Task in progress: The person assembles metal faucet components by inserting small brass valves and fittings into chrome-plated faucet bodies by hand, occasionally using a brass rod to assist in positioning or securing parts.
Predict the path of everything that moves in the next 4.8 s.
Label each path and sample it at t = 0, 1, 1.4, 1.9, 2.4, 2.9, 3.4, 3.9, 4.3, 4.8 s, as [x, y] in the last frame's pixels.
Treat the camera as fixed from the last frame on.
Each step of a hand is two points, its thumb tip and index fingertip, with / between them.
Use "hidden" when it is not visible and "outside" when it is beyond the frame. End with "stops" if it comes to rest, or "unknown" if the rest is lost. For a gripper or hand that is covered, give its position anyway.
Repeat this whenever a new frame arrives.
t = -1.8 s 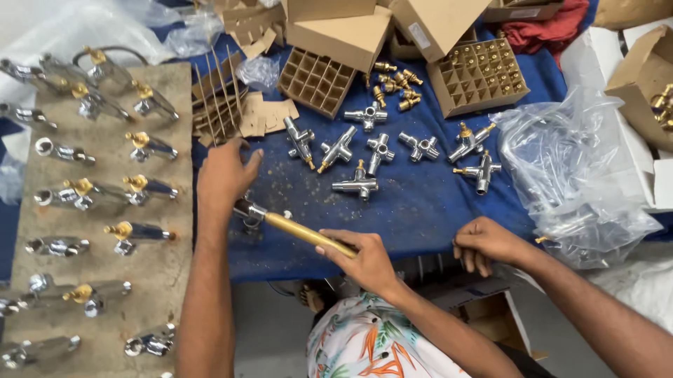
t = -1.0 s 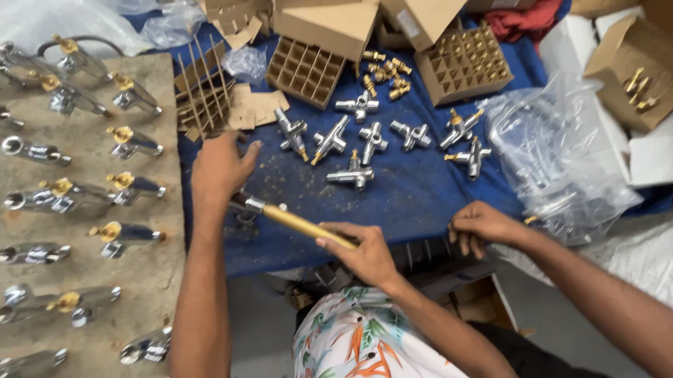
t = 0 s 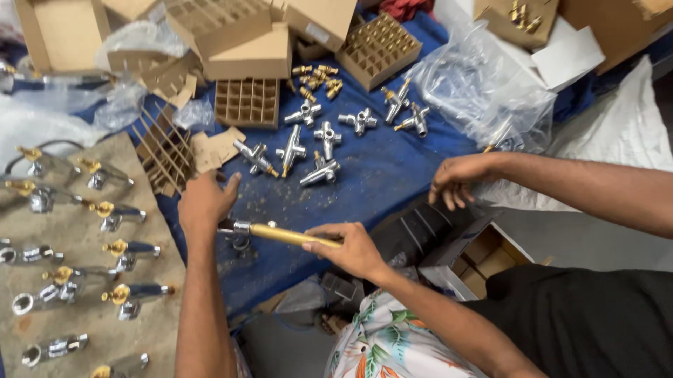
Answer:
brass rod: [294, 237] [297, 235] [299, 229] [302, 228] [308, 217] [306, 222] [348, 216] [343, 207] [359, 198] [351, 182]
chrome faucet body: [233, 226] [238, 226] [250, 216] [252, 219] [257, 211] [251, 215] [241, 227] [257, 172] [369, 144] [385, 137]
left hand: [239, 176]/[220, 179] [241, 173]/[218, 183] [245, 168]/[229, 179] [247, 162]/[223, 168] [245, 160]/[225, 163] [240, 160]/[226, 171] [244, 239]/[237, 220] [283, 180]/[275, 181] [376, 147]/[379, 143] [391, 146]/[384, 131]
right hand: [305, 247]/[306, 233] [308, 247]/[310, 233] [316, 237]/[316, 227] [320, 236]/[320, 223] [326, 224]/[326, 215] [326, 230]/[324, 223] [371, 227]/[371, 215] [356, 216]/[356, 203] [366, 210]/[364, 197] [387, 198]/[384, 184]

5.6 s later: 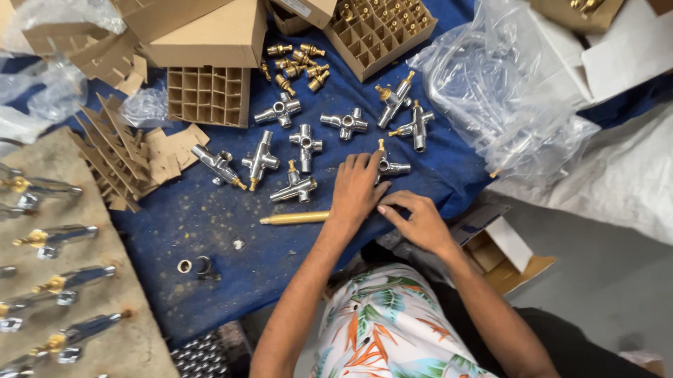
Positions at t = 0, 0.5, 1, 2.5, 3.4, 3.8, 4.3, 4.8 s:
chrome faucet body: [389, 167] [396, 174] [392, 175] hidden [384, 181] stops
chrome faucet body: [345, 123] [345, 123] [345, 123] [362, 178] [252, 365] [249, 375] [270, 338] [275, 325]
left hand: [386, 184]/[380, 152] [391, 175]/[389, 161] [387, 154]/[380, 150] [314, 239]/[327, 224] [238, 368]/[257, 339] [245, 360]/[259, 331] [259, 338]/[273, 310] [259, 317]/[270, 295]
right hand: [382, 211]/[383, 204] [405, 190]/[408, 159] [402, 185]/[408, 181] [368, 197]/[355, 164] [344, 95]/[342, 78] [395, 29]/[394, 20] [400, 35]/[400, 30] [397, 28]/[392, 13]

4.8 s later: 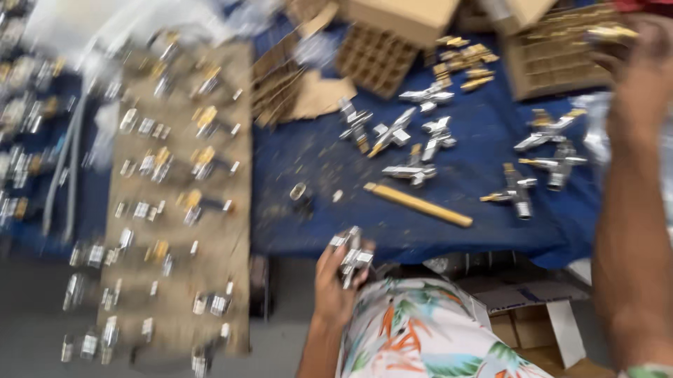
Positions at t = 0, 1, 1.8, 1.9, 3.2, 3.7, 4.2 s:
brass rod: [419, 205] [419, 205] [419, 205] [419, 205] [400, 194] [368, 213] [342, 202]
chrome faucet body: [352, 257] [353, 236] [367, 224] [361, 222] [281, 168] [277, 175] [270, 170]
small brass valve: [612, 37] hidden [398, 216] [398, 209] hidden hidden hidden
left hand: [340, 245]/[354, 233] [342, 227]/[351, 212] [360, 212]/[369, 199] [355, 211]/[364, 196] [293, 168]/[291, 149] [278, 158]/[270, 166] [278, 157]/[255, 153]
right hand: [602, 51]/[605, 36] [372, 228]/[380, 228] [392, 216]/[399, 215] [393, 203]/[396, 216] [418, 208]/[424, 205] [391, 232]/[384, 230] [361, 216]/[359, 220]

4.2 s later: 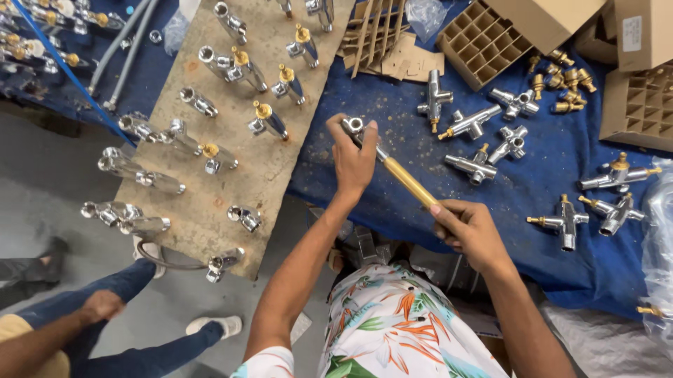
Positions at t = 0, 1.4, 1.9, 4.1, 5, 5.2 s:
brass rod: [416, 190] [430, 194] [432, 200] [484, 168] stops
chrome faucet body: [361, 135] [394, 150] [383, 149] [393, 208] [417, 226] [398, 226]
small brass valve: hidden hidden hidden hidden [452, 209] [431, 218]
left hand: [373, 125]/[347, 114] [431, 96]/[407, 74] [392, 80]/[374, 67] [393, 195]/[398, 191] [433, 233]/[426, 218] [407, 233]/[405, 221]
right hand: [433, 210]/[424, 213] [441, 212]/[449, 200] [445, 225]/[455, 211] [500, 100]/[502, 99] [445, 194]/[454, 208] [429, 226]/[429, 210]

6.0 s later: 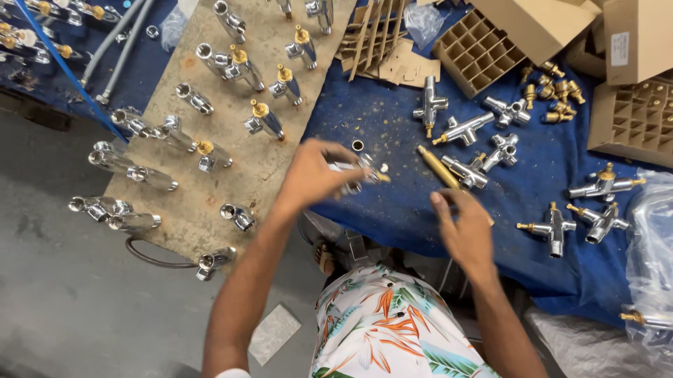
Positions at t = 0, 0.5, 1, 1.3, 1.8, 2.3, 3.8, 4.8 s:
brass rod: [450, 181] [445, 185] [439, 186] [414, 188] [397, 188] [397, 188] [408, 197] [438, 190]
chrome faucet body: [352, 171] [350, 131] [357, 129] [361, 128] [369, 127] [372, 147] [365, 138] [391, 186]
left hand: [366, 172]/[358, 167] [349, 132]/[339, 123] [393, 153]/[362, 141] [387, 103]/[377, 116] [392, 113]/[375, 130] [431, 108]/[401, 107] [418, 78]/[401, 87] [388, 165]/[398, 180]
right hand: [439, 200]/[442, 204] [459, 209]/[467, 201] [450, 213]/[442, 208] [434, 212]/[423, 209] [414, 209]/[405, 215] [411, 208]/[413, 200] [420, 218]/[426, 210] [447, 216]/[457, 200]

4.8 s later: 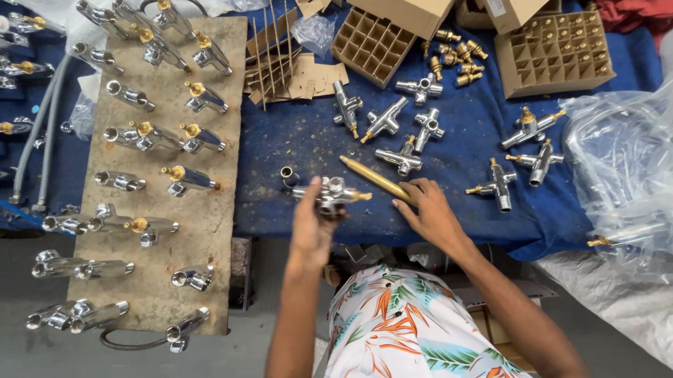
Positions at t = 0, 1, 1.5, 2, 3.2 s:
chrome faucet body: [328, 195] [419, 205] [500, 150] [499, 161] [494, 142]
left hand: [317, 177]/[334, 187] [427, 209]/[429, 195] [509, 159]/[502, 131] [496, 167]/[508, 141] [385, 225]/[378, 210]
right hand: [396, 203]/[402, 184] [424, 232]/[430, 184] [552, 200]/[556, 185] [548, 212]/[546, 199] [423, 162]/[426, 115]

